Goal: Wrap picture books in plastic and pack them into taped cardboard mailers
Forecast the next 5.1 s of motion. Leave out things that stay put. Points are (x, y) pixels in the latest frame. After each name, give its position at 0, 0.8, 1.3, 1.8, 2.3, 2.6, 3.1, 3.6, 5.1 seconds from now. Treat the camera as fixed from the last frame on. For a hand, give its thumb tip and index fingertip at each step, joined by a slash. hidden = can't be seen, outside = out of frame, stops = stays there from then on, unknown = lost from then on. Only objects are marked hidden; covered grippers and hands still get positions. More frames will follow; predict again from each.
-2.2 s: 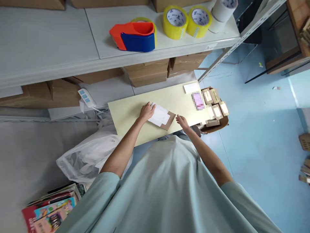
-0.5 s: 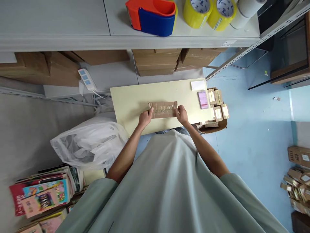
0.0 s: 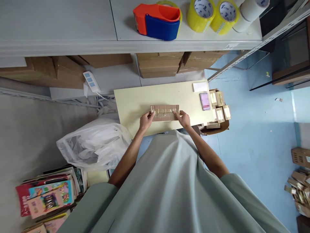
taped cardboard mailer: (165, 113) (167, 105) stops
white adhesive label: (200, 87) (200, 87) (200, 87) (200, 87) (199, 85) (201, 83) (203, 83) (208, 81) (225, 91)
right hand: (174, 110)/(176, 115) (186, 112)/(182, 106) (205, 90)/(204, 90) (201, 87)/(199, 88) (203, 86)/(201, 87) (203, 85)/(203, 88) (205, 85)/(203, 85) (212, 80)/(210, 80) (232, 90)/(226, 98)

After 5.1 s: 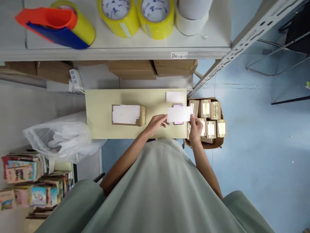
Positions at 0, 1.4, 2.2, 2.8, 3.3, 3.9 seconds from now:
white adhesive label: (179, 115) (40, 123) (22, 134) (46, 122) (55, 123) (53, 126)
label backing paper: (179, 115) (59, 121) (42, 132) (56, 123) (5, 111) hidden
left hand: (169, 115)/(170, 121) (30, 134)/(42, 136) (36, 135)/(37, 138) (47, 127)/(46, 128) (8, 114)/(9, 115) (54, 131)/(60, 130)
right hand: (193, 114)/(190, 121) (76, 120)/(92, 125) (47, 134)/(47, 135) (66, 128)/(65, 130) (68, 125)/(72, 127) (80, 132)/(80, 133)

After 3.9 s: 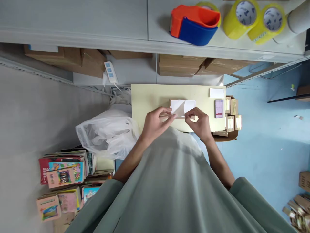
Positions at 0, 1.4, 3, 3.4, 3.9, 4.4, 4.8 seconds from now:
white adhesive label: (182, 109) (196, 112) (183, 110) (183, 108) (184, 108) (183, 107) (181, 108)
left hand: (175, 115)/(170, 115) (187, 112)/(180, 114) (174, 108)/(173, 109) stops
right hand: (186, 116)/(185, 118) (204, 114)/(202, 117) (191, 109)/(190, 111) (191, 109)/(190, 111) (190, 113)/(192, 115) (184, 109)/(185, 110) (178, 106)/(179, 108)

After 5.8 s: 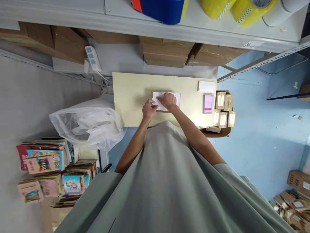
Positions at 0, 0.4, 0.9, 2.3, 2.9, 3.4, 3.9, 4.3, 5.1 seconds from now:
taped cardboard mailer: (166, 102) (166, 102) (166, 102) (162, 101) (174, 114) (172, 118) (184, 132) (205, 140) (203, 126)
white adhesive label: (165, 102) (165, 102) (165, 102) (167, 102) (174, 129) (196, 134) (212, 138) (223, 140) hidden
left hand: (157, 106)/(155, 104) (157, 107)/(155, 104) (155, 104)/(155, 104) (160, 107)/(155, 108) (164, 121)/(162, 118) (163, 128)/(161, 124) (187, 140)/(186, 138) (212, 146)/(212, 146) (206, 145)/(204, 143)

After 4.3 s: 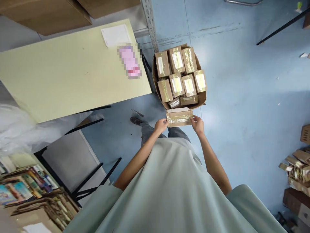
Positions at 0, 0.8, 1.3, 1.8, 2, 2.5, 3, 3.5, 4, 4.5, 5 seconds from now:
taped cardboard mailer: (179, 117) (177, 105) stops
small blue picture book: (5, 193) (5, 193) (5, 193) (5, 193) (5, 193) (5, 193) (8, 195) (18, 187) outside outside outside
left hand: (168, 121)/(169, 121) (165, 121)/(164, 120) (140, 124)/(142, 124) (42, 163)/(53, 159) outside/(13, 192) outside outside/(7, 204) (10, 204)/(12, 201) outside/(2, 198) outside outside
right hand: (190, 117)/(190, 116) (168, 126)/(167, 127) (143, 124)/(146, 125) (47, 155)/(69, 144) (11, 177)/(35, 164) outside outside (3, 188)/(5, 186) outside outside outside

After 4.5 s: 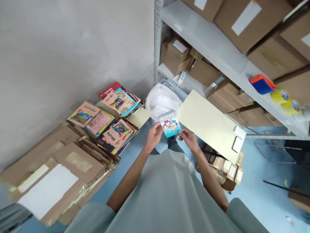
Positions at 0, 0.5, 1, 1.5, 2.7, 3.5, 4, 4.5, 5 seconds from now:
small blue picture book: (170, 124) (211, 117) (227, 114) (235, 116) (229, 118) (235, 119) (237, 117) (237, 119) (232, 116)
left hand: (166, 126)/(165, 125) (212, 115)/(205, 117) (233, 116)/(225, 116) (235, 115)/(226, 115) (227, 116)/(220, 111) (229, 114)/(229, 110) (235, 116)/(228, 116) (237, 115)/(229, 118) (234, 113)/(224, 115)
right hand: (178, 131)/(177, 134) (219, 125)/(212, 127) (223, 122)/(222, 118) (241, 121)/(232, 120) (241, 120)/(231, 120) (243, 121)/(239, 123) (245, 121)/(239, 120) (247, 120)/(237, 125) (241, 116)/(230, 121)

